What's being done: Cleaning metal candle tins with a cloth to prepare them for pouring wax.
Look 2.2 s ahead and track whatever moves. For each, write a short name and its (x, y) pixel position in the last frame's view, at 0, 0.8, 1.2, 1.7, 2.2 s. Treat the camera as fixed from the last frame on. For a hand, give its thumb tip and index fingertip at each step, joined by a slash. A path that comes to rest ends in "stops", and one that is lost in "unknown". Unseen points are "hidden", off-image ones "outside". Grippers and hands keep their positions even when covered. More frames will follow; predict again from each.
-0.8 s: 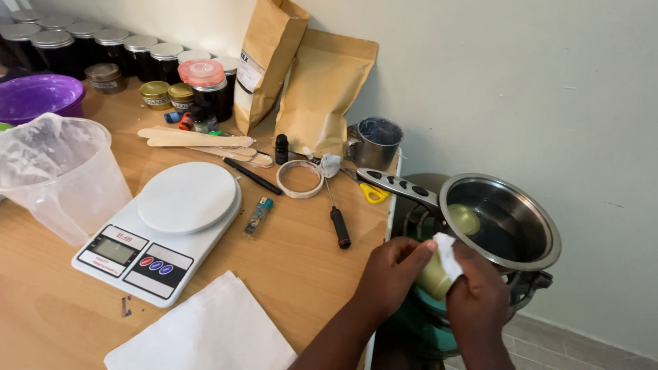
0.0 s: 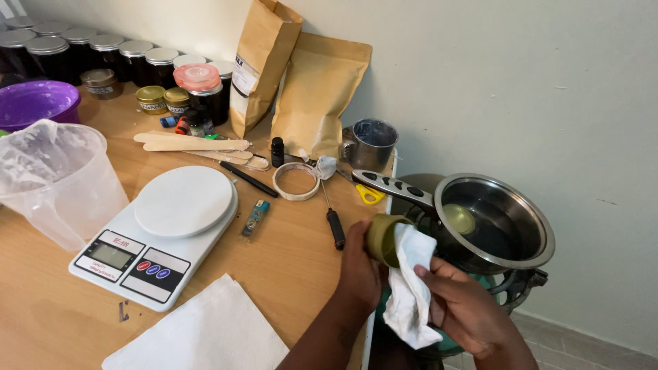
gold metal candle tin: (388, 239) (393, 246) (397, 251) (390, 250) (397, 253)
white wiping cloth: (412, 285) (465, 244) (421, 262) (399, 266) (392, 270)
left hand: (369, 218)/(382, 226) (369, 220)/(389, 225) (381, 230)/(411, 233) (372, 230)/(403, 232) (377, 228)/(378, 245)
right hand: (419, 267)/(403, 256) (459, 268)/(496, 246) (398, 300)/(394, 275) (382, 296)/(381, 283) (369, 296)/(380, 239)

